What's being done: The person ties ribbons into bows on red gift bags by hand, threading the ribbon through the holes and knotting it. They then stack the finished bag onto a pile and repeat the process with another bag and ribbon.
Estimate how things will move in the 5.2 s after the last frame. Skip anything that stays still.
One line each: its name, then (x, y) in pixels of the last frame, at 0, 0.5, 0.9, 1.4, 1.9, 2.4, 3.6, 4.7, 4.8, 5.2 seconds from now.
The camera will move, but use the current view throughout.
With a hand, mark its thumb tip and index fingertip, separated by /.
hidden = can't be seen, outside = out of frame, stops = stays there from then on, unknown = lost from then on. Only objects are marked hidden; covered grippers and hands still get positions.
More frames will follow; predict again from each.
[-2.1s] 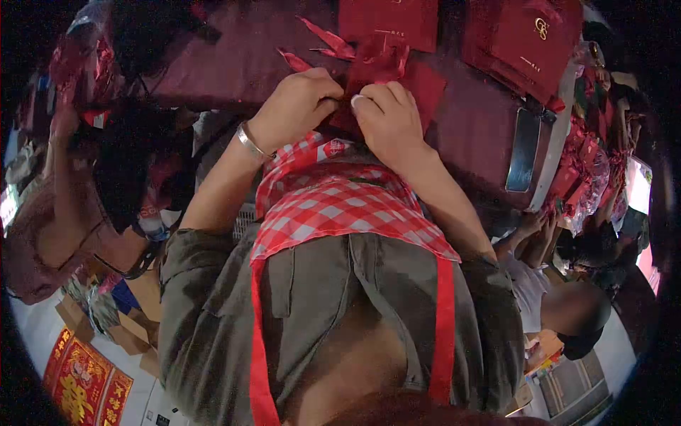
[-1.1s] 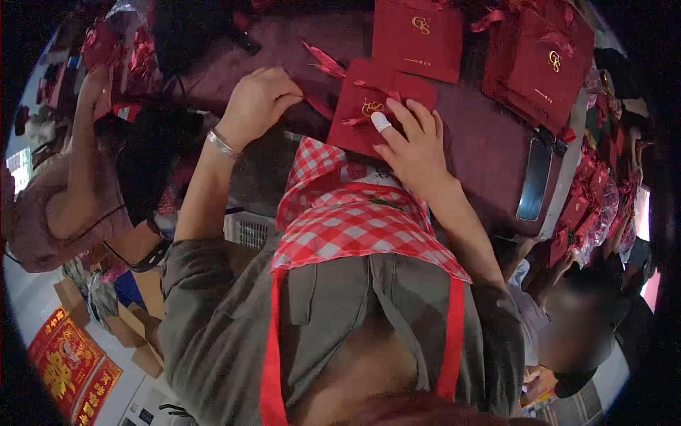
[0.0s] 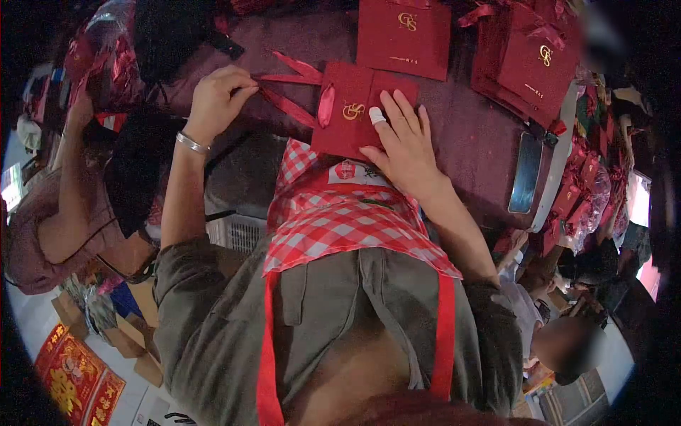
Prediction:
red gift bag with gold logo: (364, 113) (362, 119) (419, 41) stops
red satin ribbon: (303, 98) (302, 103) (377, 4) (394, 0) stops
red satin ribbon: hidden hidden hidden hidden (261, 49) (286, 60) (280, 114) (440, 192) (439, 192) (449, 192)
left hand: (252, 87)/(250, 83) (241, 96)/(241, 91) (217, 82)/(220, 65) (222, 31)/(222, 21) (295, 88)/(306, 77) (331, 110)/(344, 104) (297, 24)/outside (281, 5)/outside (276, 6)/outside (208, 17)/outside
right hand: (367, 153)/(376, 112) (371, 171)/(376, 127) (444, 66)/(488, 44) (373, 121)/(378, 98) (359, 126)/(362, 104) (348, 121)/(350, 109) (307, 179)/(295, 158) (455, 152)/(456, 138) (452, 152)/(453, 138) (470, 153)/(472, 147)

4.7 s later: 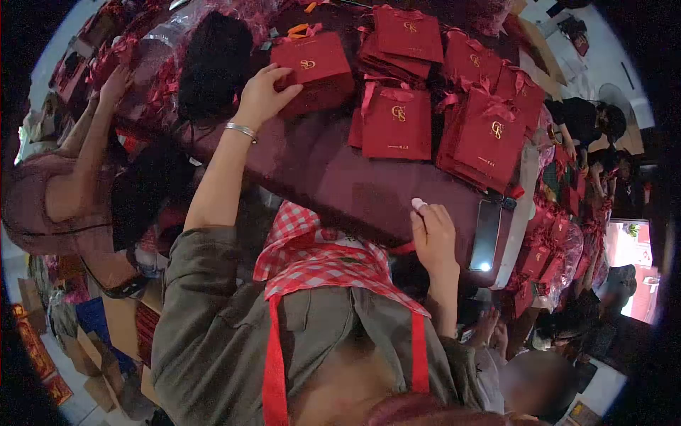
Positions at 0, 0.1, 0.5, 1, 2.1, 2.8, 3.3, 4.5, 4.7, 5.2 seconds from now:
red gift bag with gold logo: (311, 60) (310, 58) (297, 69) (366, 197) (365, 192) (356, 201) (359, 211) (362, 210) (362, 210) (360, 204)
red satin ribbon: (402, 249) (402, 249) (410, 248) (382, 207) (371, 197) (357, 174) hidden (354, 172) (354, 178) (319, 158)
left hand: (298, 87)/(286, 68) (294, 87)/(285, 68) (248, 84)/(261, 72) (336, 169)/(353, 165) (345, 173)/(348, 169) (347, 177)/(352, 166) (348, 178)/(352, 168) (344, 177)/(353, 169) (344, 176)/(349, 169) (278, 145)/(277, 143)
right hand: (415, 216)/(417, 205) (413, 216)/(415, 205) (428, 216)/(430, 211) (376, 202)/(379, 194) (374, 191)/(376, 187) (361, 173)/(363, 167) (353, 178)/(355, 172) (356, 173)/(369, 172) (357, 177)/(370, 172) (358, 181)/(366, 173)

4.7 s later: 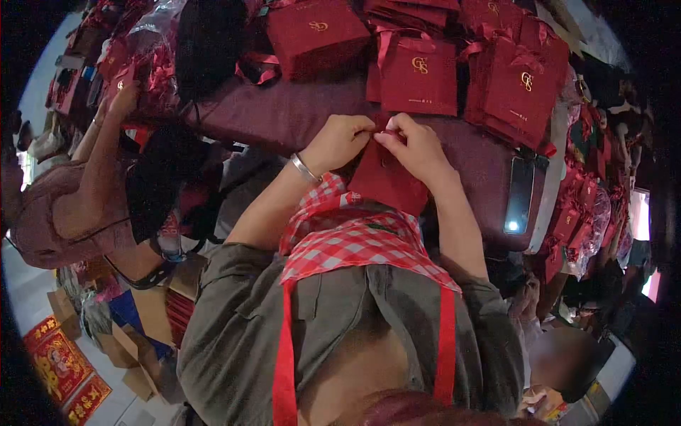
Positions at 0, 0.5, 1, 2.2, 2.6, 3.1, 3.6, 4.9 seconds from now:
red gift bag with gold logo: (389, 170) (387, 165) (390, 165) (388, 162) (393, 149) (393, 149) (395, 152) (399, 156)
red satin ribbon: (378, 136) (337, 119) (345, 118) (333, 135) (339, 124) (351, 127) (350, 126) (356, 129)
left hand: (367, 135)/(372, 127) (291, 110)/(290, 107) (356, 142)/(361, 127) (279, 153)/(286, 147) (338, 182)/(347, 172) (354, 170)/(359, 166) (354, 168)/(349, 141) (359, 174)/(363, 161)
right hand: (382, 135)/(394, 130) (382, 140)/(390, 130) (406, 121)/(394, 118) (404, 123)/(395, 124) (356, 187)/(354, 154) (370, 182)/(374, 165) (380, 179)/(380, 172) (385, 158)/(389, 153)

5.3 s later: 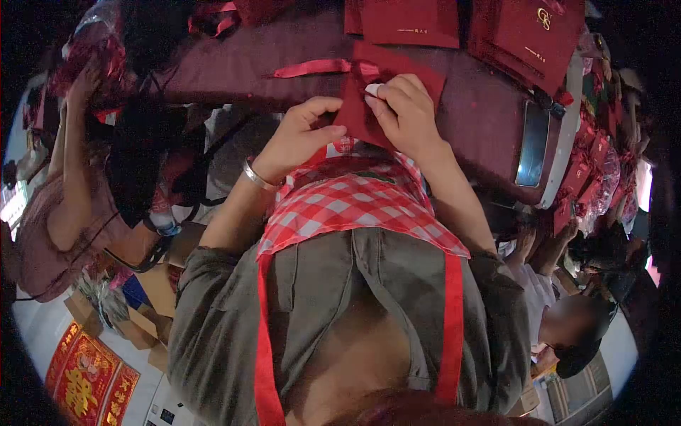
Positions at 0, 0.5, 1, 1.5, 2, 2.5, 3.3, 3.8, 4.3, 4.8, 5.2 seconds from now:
red gift bag with gold logo: (387, 96) (388, 95) (389, 91) (390, 84) (386, 81) (390, 82) stops
left hand: (342, 131)/(346, 112) (341, 129)/(346, 107) (339, 127)/(346, 111) (340, 119)/(342, 98) (329, 112)/(339, 102) (338, 109)/(345, 100) (337, 106)/(334, 97) (272, 91)/(268, 87) (283, 82)/(281, 71) (330, 121)/(325, 113) (332, 117)/(325, 109)
right hand: (373, 99)/(376, 90) (370, 104)/(375, 96) (363, 113)/(365, 105) (355, 114)/(354, 105) (356, 112)/(363, 102) (368, 116)/(370, 108) (372, 113)/(408, 63) (375, 111)/(407, 65) (379, 111)/(400, 71) (380, 110)/(397, 68) (358, 77)/(363, 66)

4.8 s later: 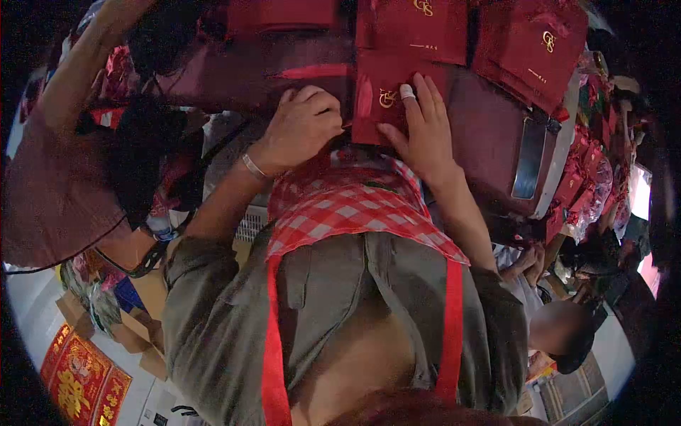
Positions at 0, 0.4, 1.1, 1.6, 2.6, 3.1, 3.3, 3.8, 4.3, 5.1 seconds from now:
red gift bag with gold logo: (399, 100) (398, 103) (397, 104) (405, 109) (411, 101) (413, 98) (413, 98) (413, 98) (413, 106) (404, 113)
red satin ribbon: (338, 73) (332, 80) (336, 85) (344, 85) (353, 81) (360, 70) (360, 70) (360, 70) hidden hidden
red satin ribbon: (213, 23) (213, 23) (213, 23) (213, 23) (197, 31) (348, 119) (360, 114) (410, 148) (425, 119) (404, 142)
left hand: (338, 134)/(334, 126) (341, 130)/(334, 122) (332, 128)/(326, 122) (324, 121)/(318, 113) (185, 50)/(181, 51) (333, 120)/(333, 119) (341, 112)/(346, 110) (398, 149)/(403, 141) (392, 81)/(386, 56) (391, 89)/(396, 77)
right hand: (387, 124)/(406, 85) (367, 91)/(373, 81) (376, 96)/(377, 85) (391, 155)/(384, 119) (429, 66)/(439, 35) (373, 150)/(368, 111) (399, 162)/(401, 141) (438, 136)/(427, 120) (452, 109)/(453, 103) (420, 94)/(423, 85)

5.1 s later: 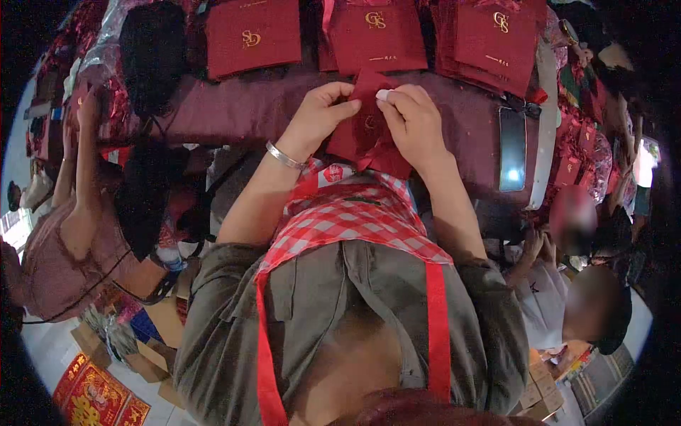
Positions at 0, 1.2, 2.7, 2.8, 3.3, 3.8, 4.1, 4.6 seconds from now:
red gift bag with gold logo: (372, 126) (371, 131) (372, 140) (372, 144) (372, 142) (367, 142) (384, 140) (394, 128)
red satin ribbon: (372, 152) (370, 149) (366, 163) (362, 164) (360, 147) (327, 153) (330, 152) (335, 157)
left hand: (358, 105)/(361, 94) (350, 103)/(351, 85) (298, 81)/(294, 71) (344, 121)/(335, 105) (351, 153)/(356, 138) (289, 170)/(294, 168) (300, 154)/(303, 149) (322, 143)/(322, 138)
right hand: (383, 105)/(385, 96) (352, 92)/(356, 88) (365, 111)/(364, 101) (365, 112)/(364, 102) (364, 112)/(363, 100) (363, 110)/(361, 103) (353, 129)/(368, 99) (337, 165)/(345, 153)

